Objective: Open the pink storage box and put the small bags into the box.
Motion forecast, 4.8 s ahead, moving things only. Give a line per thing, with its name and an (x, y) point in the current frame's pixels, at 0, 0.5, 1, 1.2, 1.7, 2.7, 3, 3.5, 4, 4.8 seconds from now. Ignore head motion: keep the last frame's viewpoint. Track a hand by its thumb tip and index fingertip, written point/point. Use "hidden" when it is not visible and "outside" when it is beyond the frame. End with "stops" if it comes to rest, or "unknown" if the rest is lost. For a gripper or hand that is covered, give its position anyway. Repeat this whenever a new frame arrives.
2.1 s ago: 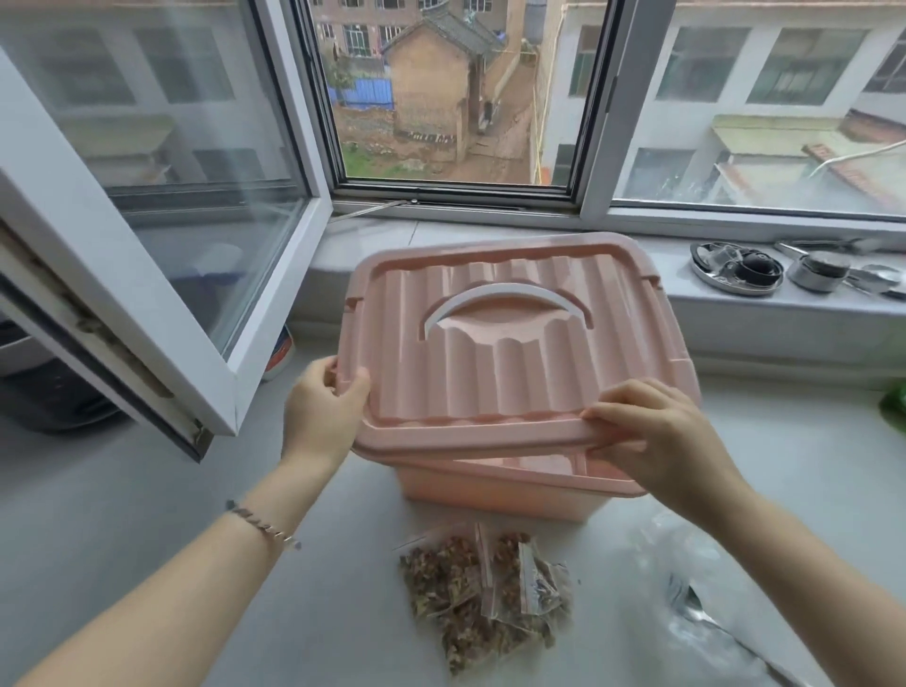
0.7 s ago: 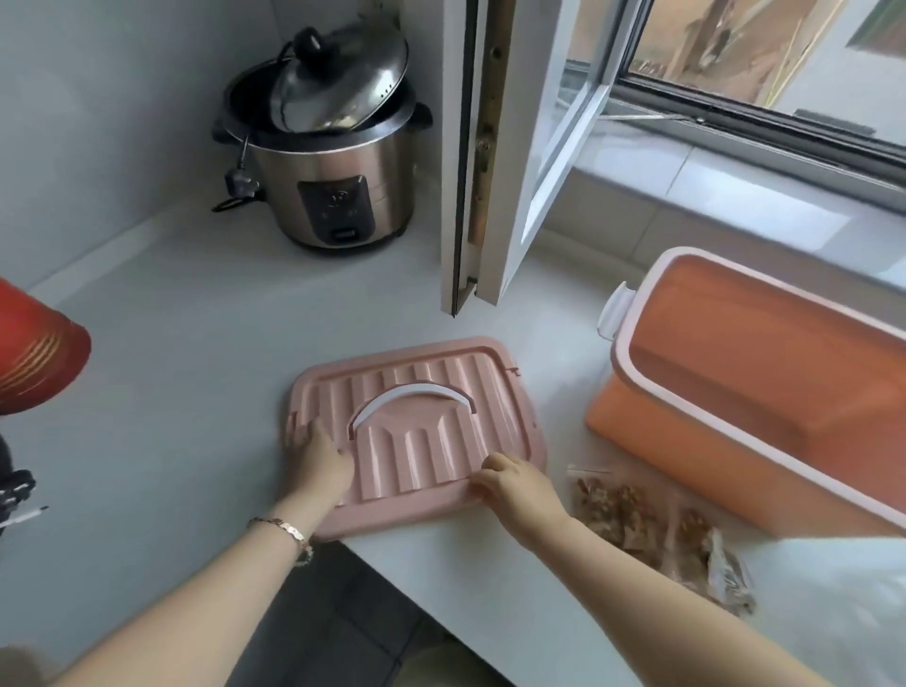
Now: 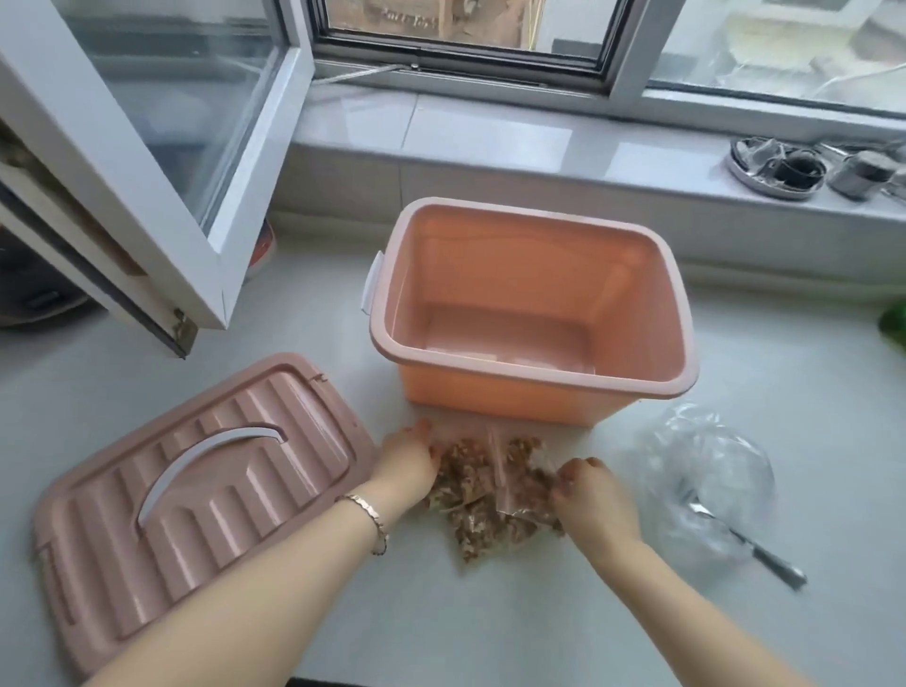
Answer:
small clear bag of dried mix: (442, 484) (435, 493) (486, 289) (481, 302) (486, 305) (493, 306) (493, 306) hidden hidden hidden
small clear bag of dried mix: (548, 496) (576, 435) (539, 293) (529, 307) (525, 312) (529, 306) (529, 306) (529, 306) hidden hidden
small clear bag of dried mix: (477, 524) (477, 524) (477, 524) hidden hidden (480, 529) (483, 525) (504, 289) (486, 326) (490, 321)
small clear bag of dried mix: (522, 492) (522, 492) (522, 492) hidden hidden (523, 506) (528, 510) (604, 299) (519, 332) (527, 326)
left hand: (436, 444)/(425, 423) (442, 477)/(447, 480) (499, 265)/(492, 265) (488, 279)/(485, 276) (475, 298)/(484, 280) (479, 504)/(459, 480) (470, 511)/(474, 515) (495, 263)/(497, 263) (482, 300)/(486, 299) (459, 464)/(449, 433)
right hand: (564, 484)/(562, 493) (612, 424)/(632, 422) (557, 266)/(547, 266) (538, 284)/(531, 286) (522, 312)/(539, 321) (516, 515)/(526, 479) (541, 481)/(561, 483) (614, 272)/(615, 271) (529, 314)/(530, 317) (517, 465)/(514, 438)

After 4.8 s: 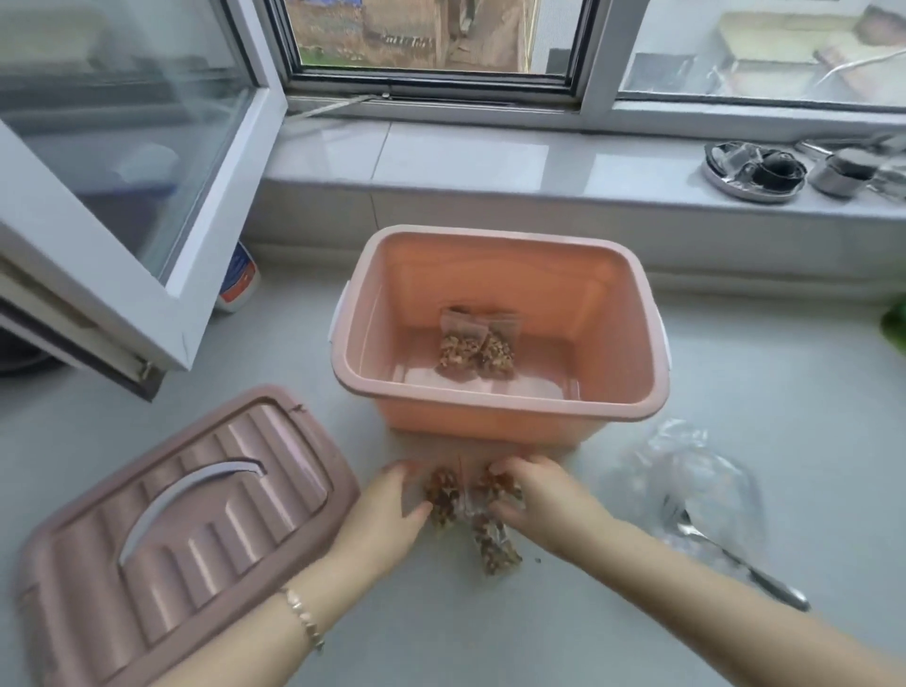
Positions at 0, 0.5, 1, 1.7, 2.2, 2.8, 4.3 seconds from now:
small clear bag of dried mix: (444, 494) (449, 496) (451, 498) (462, 322) (456, 367) stops
small clear bag of dried mix: (500, 487) (487, 483) (491, 495) (560, 321) (493, 373) (499, 361) hidden
small clear bag of dried mix: (495, 545) (495, 545) (495, 545) (495, 545) (495, 545) (495, 545) (484, 378)
left hand: (430, 496)/(422, 463) (439, 490)/(429, 482) (453, 486)/(445, 474) (470, 306)/(467, 306) (447, 346)/(453, 343) (425, 391)/(414, 394) (430, 383)/(426, 382)
right hand: (484, 498)/(484, 468) (472, 493)/(493, 464) (502, 484)/(496, 469) (544, 323)/(547, 306) (497, 369)/(509, 355) (498, 485)/(492, 481) (490, 346)/(484, 346)

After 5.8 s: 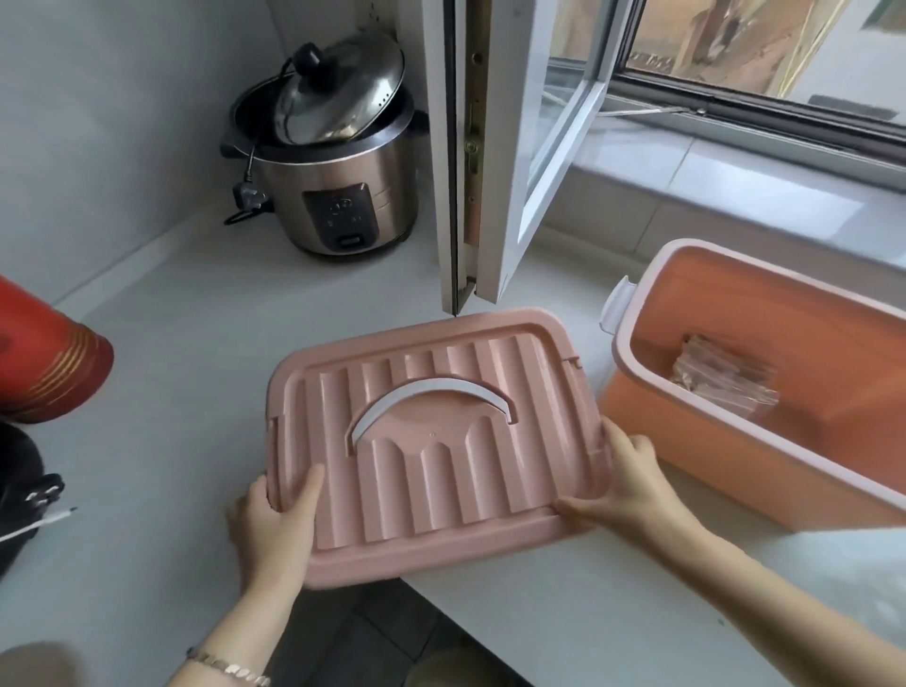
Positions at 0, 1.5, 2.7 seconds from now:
pink ribbed box lid with white handle: (432, 442) (737, 364) (734, 360)
left hand: (324, 463)/(294, 473) (648, 301)/(618, 308) (653, 298)/(639, 304)
right hand: (549, 501)/(586, 419) outside outside

